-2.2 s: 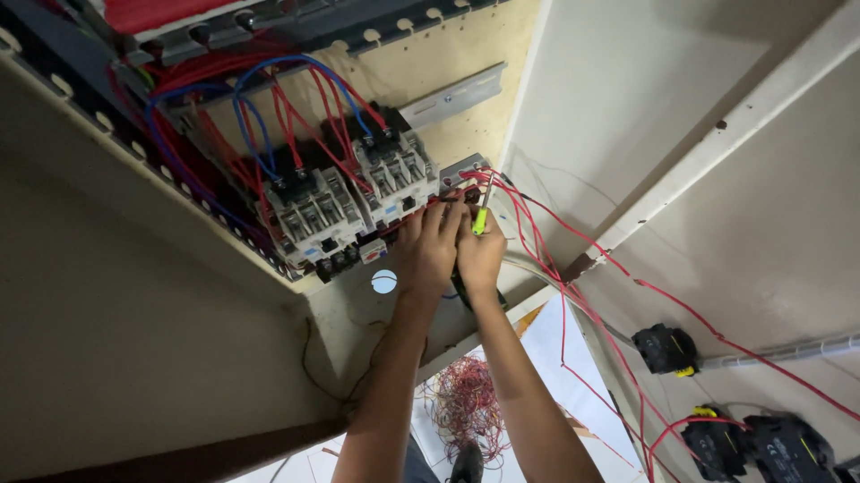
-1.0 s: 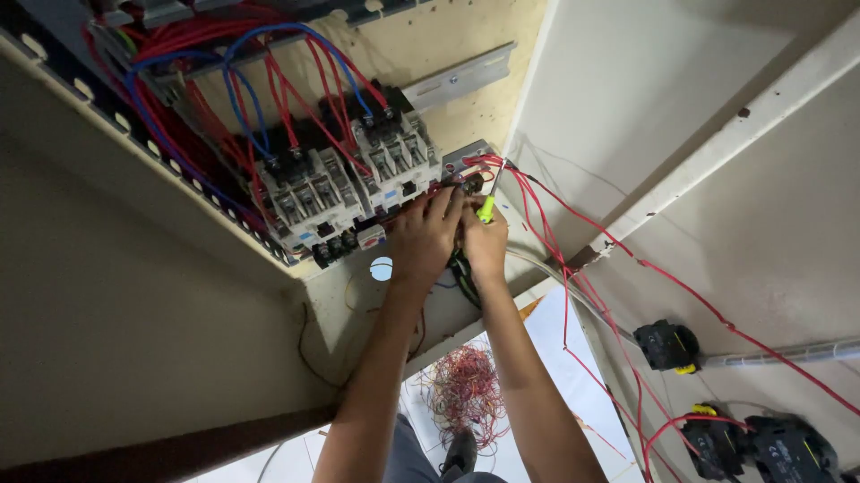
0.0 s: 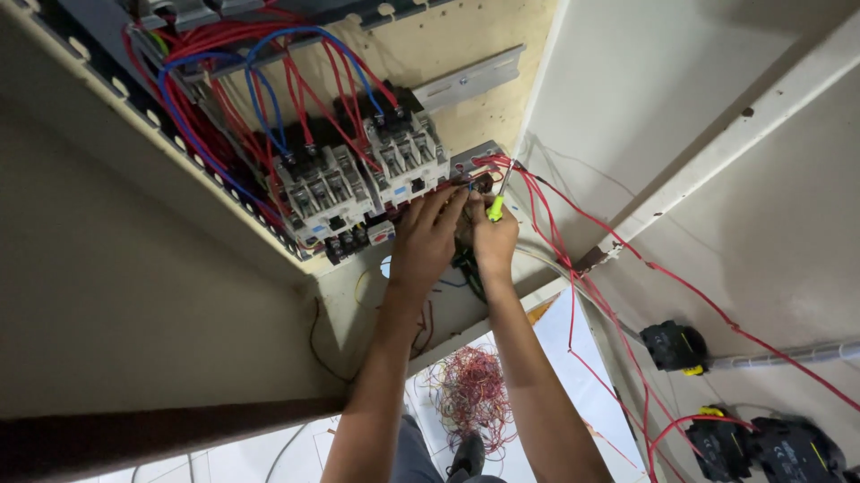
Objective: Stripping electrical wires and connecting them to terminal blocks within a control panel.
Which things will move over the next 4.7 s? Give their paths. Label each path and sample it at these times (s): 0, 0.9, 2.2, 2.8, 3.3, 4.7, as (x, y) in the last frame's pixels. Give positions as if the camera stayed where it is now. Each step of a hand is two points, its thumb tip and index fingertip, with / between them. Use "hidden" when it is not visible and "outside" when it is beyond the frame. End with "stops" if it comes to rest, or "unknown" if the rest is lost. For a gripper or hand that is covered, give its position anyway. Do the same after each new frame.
lime-green screwdriver: (496, 207) (517, 235) (510, 274) (494, 330) (457, 399) (330, 334)
blue wire: (465, 186) hidden hidden (401, 264) (433, 294) (444, 293)
left hand: (449, 211)/(469, 189) (474, 227)/(481, 188) (463, 258)/(481, 235) (452, 318)/(460, 308) (407, 303)/(417, 294) (412, 294)/(424, 286)
right hand: (474, 192)/(473, 200) (490, 204)/(487, 204) (489, 243)/(485, 249) (471, 302)/(471, 309) (488, 334)/(492, 314) (461, 281)/(469, 290)

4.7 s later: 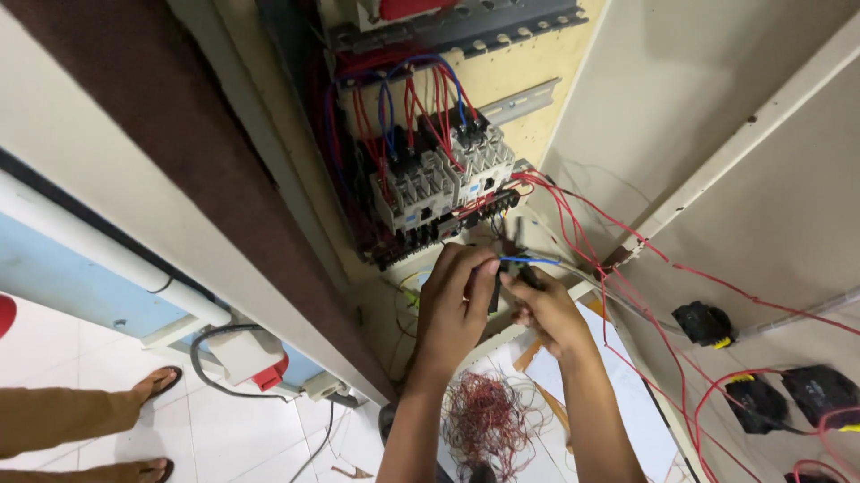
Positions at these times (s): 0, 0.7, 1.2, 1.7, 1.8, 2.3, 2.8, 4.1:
black and green pliers: (512, 262) (532, 338) (536, 322) stops
blue wire: (517, 260) (531, 282) (530, 298) (526, 303) (524, 302) (515, 300) (520, 301) (526, 304)
left hand: (491, 261)/(497, 256) (510, 287)/(514, 283) (526, 307)/(521, 303) (519, 314)/(518, 304) (518, 313)/(518, 303) (519, 301)/(510, 308) (509, 308)/(516, 307) (507, 311)/(527, 304)
right hand: (503, 272)/(507, 283) (513, 382)/(511, 359) (524, 368)/(514, 333) (533, 368)/(516, 345) (533, 368)/(515, 345) (533, 360)/(526, 352) (529, 371)/(517, 349) (537, 378)/(523, 350)

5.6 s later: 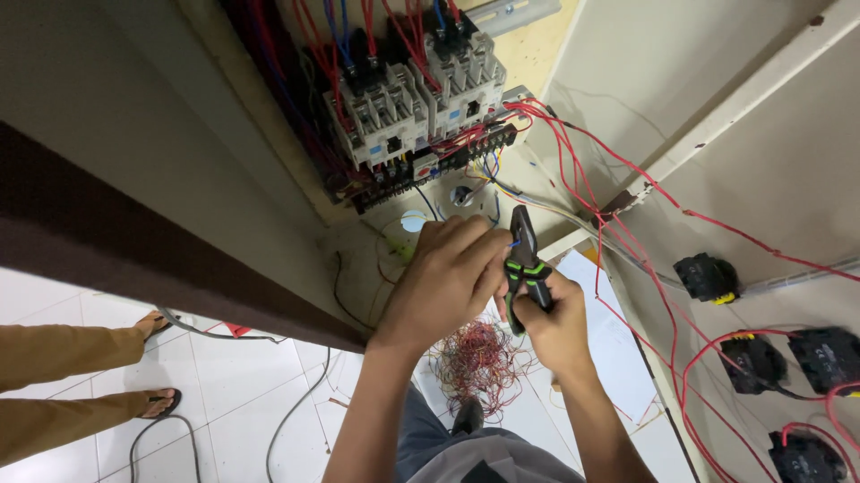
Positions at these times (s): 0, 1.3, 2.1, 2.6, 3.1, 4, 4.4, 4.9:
blue wire: (515, 244) (516, 232) (511, 224) (508, 223) (519, 230) (506, 223) stops
left hand: (501, 254)/(511, 252) (509, 243)/(509, 236) (505, 245)/(496, 246) (509, 255)/(495, 246) (504, 243)/(509, 232) (494, 233)/(498, 235) (489, 230)/(497, 231) (496, 236)/(502, 230)
right hand: (512, 299)/(497, 294) (525, 310)/(507, 280) (524, 319)/(506, 289) (523, 319)/(509, 293) (520, 312)/(509, 292) (514, 303)/(507, 291) (518, 304)/(516, 297) (518, 296)/(513, 294)

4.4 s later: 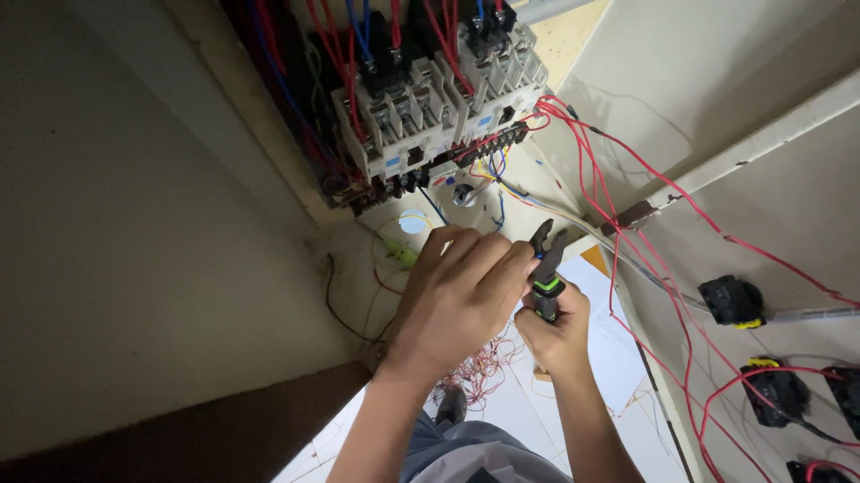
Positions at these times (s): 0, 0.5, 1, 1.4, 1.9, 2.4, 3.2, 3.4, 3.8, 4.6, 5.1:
black and green pliers: (544, 278) (544, 276) (539, 280) (541, 279) (539, 277) (536, 276) (485, 261) (515, 254) (507, 255) (497, 230) (502, 238)
blue wire: (539, 252) (538, 253) (536, 254) (536, 254) (532, 253) (521, 252) (472, 238) (466, 243) (486, 249) (473, 210) (477, 203)
left hand: (515, 257)/(524, 258) (523, 263)/(528, 256) (529, 262)/(528, 253) (530, 262)/(528, 252) (529, 263)/(527, 253) (525, 261)/(514, 265) (468, 240)/(453, 278) (476, 258)/(466, 293) (485, 264)/(487, 277) (530, 268)/(535, 262) (500, 266)/(518, 249)
right hand: (525, 317)/(524, 311) (524, 309)/(521, 309) (518, 318)/(518, 317) (518, 314)/(518, 318) (515, 310)/(516, 317) (515, 314)/(510, 312) (462, 327)/(463, 313) (481, 327)/(504, 310) (503, 304)/(504, 292) (522, 218)/(508, 209) (484, 207)/(477, 203)

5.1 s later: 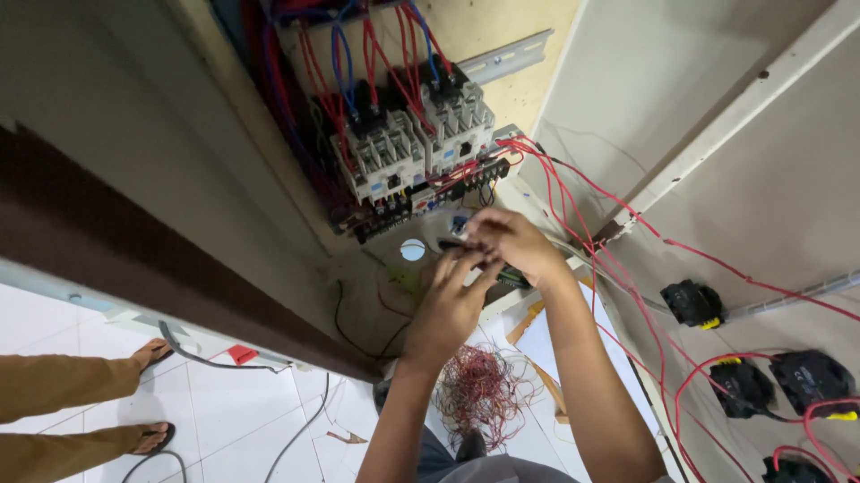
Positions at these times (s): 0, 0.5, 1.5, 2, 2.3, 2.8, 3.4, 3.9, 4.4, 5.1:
blue wire: (462, 228) (484, 174) (503, 163) (490, 166) stops
left hand: (483, 282)/(497, 266) (471, 241)/(477, 187) (474, 230)/(486, 182) (471, 216)/(482, 170) (475, 205)/(483, 170) (471, 194)/(485, 169) (470, 196)/(486, 168) stops
right hand: (471, 233)/(465, 230) (506, 169)/(520, 174) (523, 165)/(516, 167) (500, 171)/(501, 174) (499, 169)/(499, 168) (497, 166)/(498, 160) (493, 167)/(493, 163) (493, 166)/(494, 161) (497, 169)/(498, 165) (500, 167)/(501, 164)

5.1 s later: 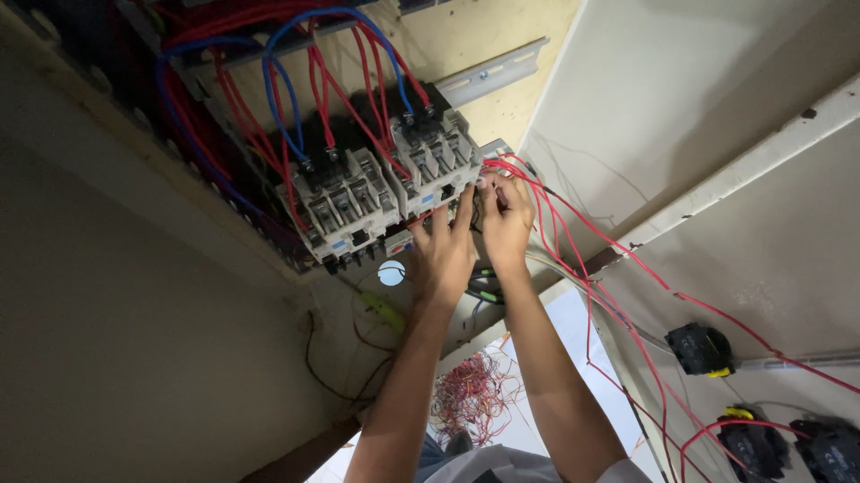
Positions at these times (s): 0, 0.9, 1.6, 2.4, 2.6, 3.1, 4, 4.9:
blue wire: (477, 182) (493, 206) (493, 213) (494, 214) (483, 211) (484, 187) (482, 182) (477, 188)
left hand: (454, 221)/(467, 191) (475, 217)/(490, 191) (476, 217)/(483, 206) (479, 218)/(479, 210) (480, 215)/(480, 206) (465, 210)/(469, 189) (453, 218)/(462, 179) (452, 222)/(462, 195)
right hand: (483, 181)/(484, 178) (499, 215)/(498, 213) (514, 212)/(503, 222) (504, 214)/(497, 223) (490, 222)/(491, 211) (498, 189)/(504, 189) (489, 181)/(487, 179) (485, 182)/(487, 176)

